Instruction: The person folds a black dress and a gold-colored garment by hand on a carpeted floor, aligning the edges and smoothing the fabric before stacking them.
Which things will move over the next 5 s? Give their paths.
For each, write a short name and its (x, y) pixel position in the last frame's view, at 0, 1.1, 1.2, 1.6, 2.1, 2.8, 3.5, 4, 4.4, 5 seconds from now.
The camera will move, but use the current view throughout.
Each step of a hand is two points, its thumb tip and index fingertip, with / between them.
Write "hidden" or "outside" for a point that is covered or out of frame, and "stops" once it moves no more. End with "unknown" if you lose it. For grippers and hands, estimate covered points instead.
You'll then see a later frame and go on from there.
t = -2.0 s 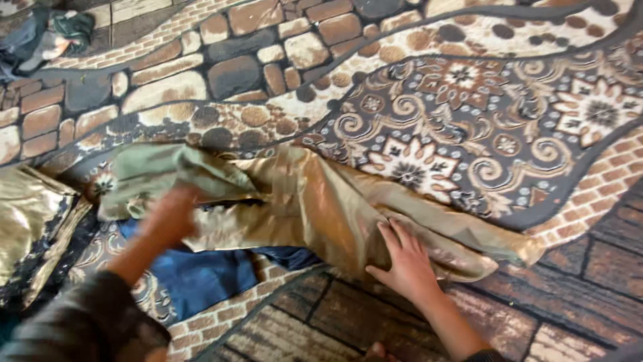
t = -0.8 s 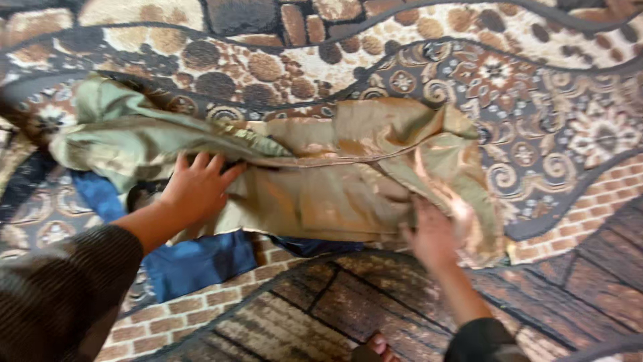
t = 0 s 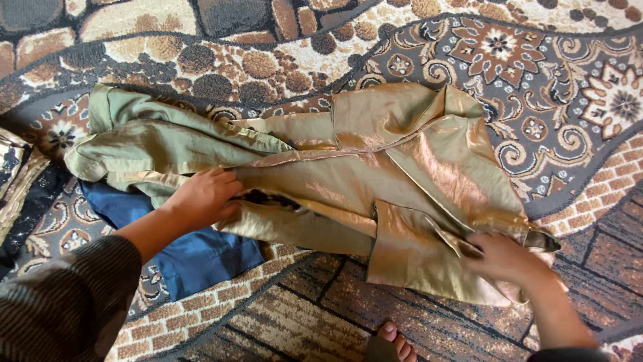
gold tunic with black floral trim: (321, 181) (309, 188) (311, 204) (306, 280) (376, 32) (374, 112) (383, 133) (334, 178) (332, 165) (325, 156)
navy blue satin trousers: (206, 253) (206, 253) (206, 253) (206, 253) (206, 253) (206, 253) (180, 251) (122, 350) (114, 325) (80, 324)
left hand: (235, 210)/(239, 189) (166, 245)/(146, 207) (133, 260)/(120, 222) outside (59, 173)/(64, 145) (123, 159)/(126, 125) (104, 244)/(102, 237) (188, 286)/(189, 261) (163, 283)/(171, 268) (361, 315)/(387, 262)
right hand: (466, 271)/(470, 249) (415, 282)/(423, 259) (455, 272)/(453, 265) (573, 318)/(577, 298) outside (567, 237)/(587, 223) (349, 252)/(343, 224) (303, 314)/(293, 294) (369, 271)/(371, 241) (475, 231)/(508, 214)

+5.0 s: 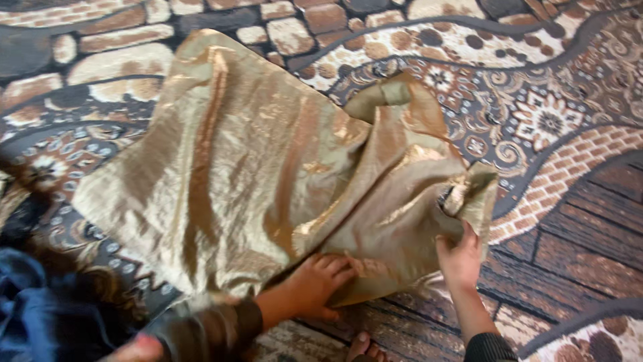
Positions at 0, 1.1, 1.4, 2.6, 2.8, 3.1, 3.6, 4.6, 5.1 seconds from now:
gold tunic with black floral trim: (296, 176) (328, 204) (339, 198) (378, 67) (364, 81) (317, 153) (325, 168) stops
left hand: (334, 320)/(355, 267) (336, 318)/(350, 289) (330, 289)/(338, 273) (104, 0)/outside (66, 65)/(52, 12) (77, 184)/(63, 139) (269, 261)/(292, 239) (344, 267)/(351, 255) (201, 212)/(208, 206)
right hand: (432, 236)/(459, 219) (479, 307)/(486, 299) (356, 304)/(362, 277) (570, 212)/(593, 199) (576, 212)/(607, 197) (500, 279)/(520, 268) (526, 288)/(540, 288) (400, 300)/(411, 275) (443, 303)/(438, 282)

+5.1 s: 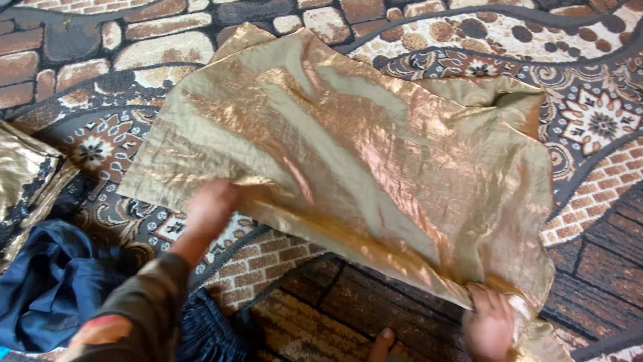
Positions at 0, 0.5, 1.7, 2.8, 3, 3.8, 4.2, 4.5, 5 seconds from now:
gold tunic with black floral trim: (357, 166) (348, 177) (362, 179) (346, 181) (349, 183) (346, 179) (340, 176) (341, 172) (338, 176)
left hand: (232, 199)/(239, 193) (122, 203)/(136, 198) (165, 180)/(145, 168) (266, 233)/(268, 208) (222, 196)/(191, 182) (351, 260)/(354, 231) stops
right hand: (471, 308)/(467, 286) (491, 326)/(477, 301) (494, 268)/(510, 247) (370, 284)/(365, 257) (374, 282)/(371, 255) (471, 325)/(491, 301) (558, 339)/(555, 339) (588, 254)/(579, 247) (530, 267)/(541, 271)

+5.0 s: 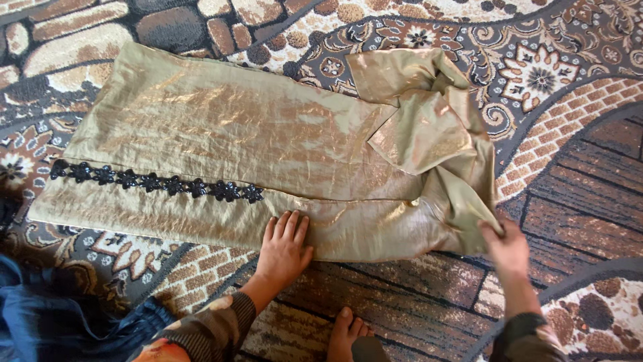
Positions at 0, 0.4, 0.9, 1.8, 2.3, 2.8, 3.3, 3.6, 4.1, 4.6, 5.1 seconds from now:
gold tunic with black floral trim: (286, 161) (296, 172) (300, 173) (302, 168) (300, 175) (299, 170) (301, 174) (302, 172) (299, 180) (296, 181) (293, 185)
left hand: (308, 247)/(303, 215) (317, 264)/(312, 225) (319, 268)/(315, 228) (303, 220)/(307, 201) (305, 223)/(303, 195) (309, 224)/(310, 192) (342, 227)/(347, 199) (341, 229)/(347, 201) (340, 229)/(345, 201) (339, 233)/(346, 203) (345, 223)/(345, 205)
right hand: (484, 225)/(495, 227) (526, 275)/(531, 291) (469, 241)/(479, 227) (468, 273)/(470, 259) (419, 257)/(413, 238) (371, 247)/(374, 220) (482, 156)/(506, 138) (461, 209)/(465, 206) (378, 194)/(401, 161) (476, 235)/(469, 224) (405, 228)/(419, 201)

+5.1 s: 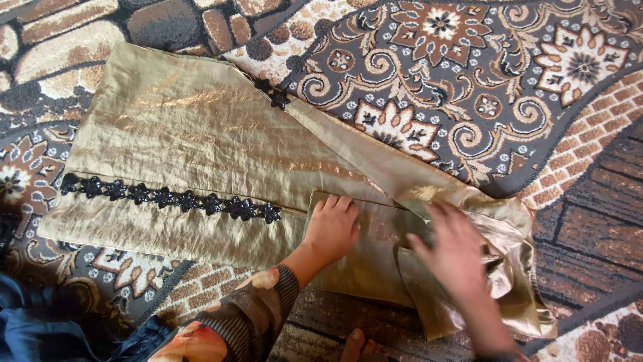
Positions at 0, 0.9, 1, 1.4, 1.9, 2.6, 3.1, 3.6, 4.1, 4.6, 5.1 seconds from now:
gold tunic with black floral trim: (301, 191) (299, 195) (300, 196) (305, 204) (303, 199) (300, 199) (306, 203) (298, 208) (297, 204) (287, 203) (297, 207)
left hand: (356, 230)/(355, 211) (189, 115)/(178, 117) (172, 111)/(164, 114) (134, 115)/(133, 122) (89, 110)/(93, 116) (61, 115)/(78, 108) (91, 138)/(84, 134) (71, 141)/(59, 137) (262, 190)/(265, 171) (365, 253)/(377, 221) (376, 255)/(380, 223)
right hand: (418, 237)/(434, 208) (448, 239)/(445, 236) (451, 243)/(447, 239) (464, 254)/(459, 252) (475, 253)/(471, 253) (474, 246)/(469, 251) (478, 246)/(472, 253) (492, 240)/(486, 241) (456, 278)/(458, 250) (472, 286)/(498, 282) (578, 326)/(585, 318)

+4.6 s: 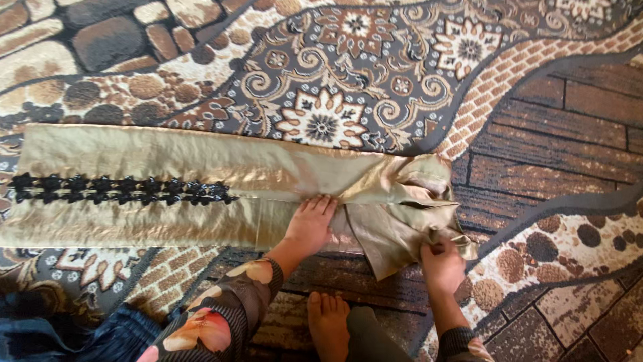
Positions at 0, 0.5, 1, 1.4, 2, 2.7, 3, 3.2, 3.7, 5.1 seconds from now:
gold tunic with black floral trim: (246, 193) (255, 190) (250, 189) (247, 184) (259, 186) (254, 184) (261, 189) (259, 190) (262, 191) (258, 181)
left hand: (328, 229)/(335, 198) (338, 229)/(337, 199) (308, 194)/(305, 198) (311, 160)/(310, 140) (320, 151)/(311, 138) (301, 183)/(301, 180) (259, 164)/(258, 160) (250, 147)/(251, 146) (250, 175)/(247, 146) (116, 176)/(77, 152)
right hand: (426, 244)/(448, 236) (504, 248)/(508, 239) (437, 182)/(430, 159) (435, 167)/(418, 144) (467, 158)/(474, 149) (459, 180)/(460, 173) (461, 178)/(462, 172) (447, 175)/(449, 167) (343, 195)/(344, 171) (239, 191)/(236, 166)

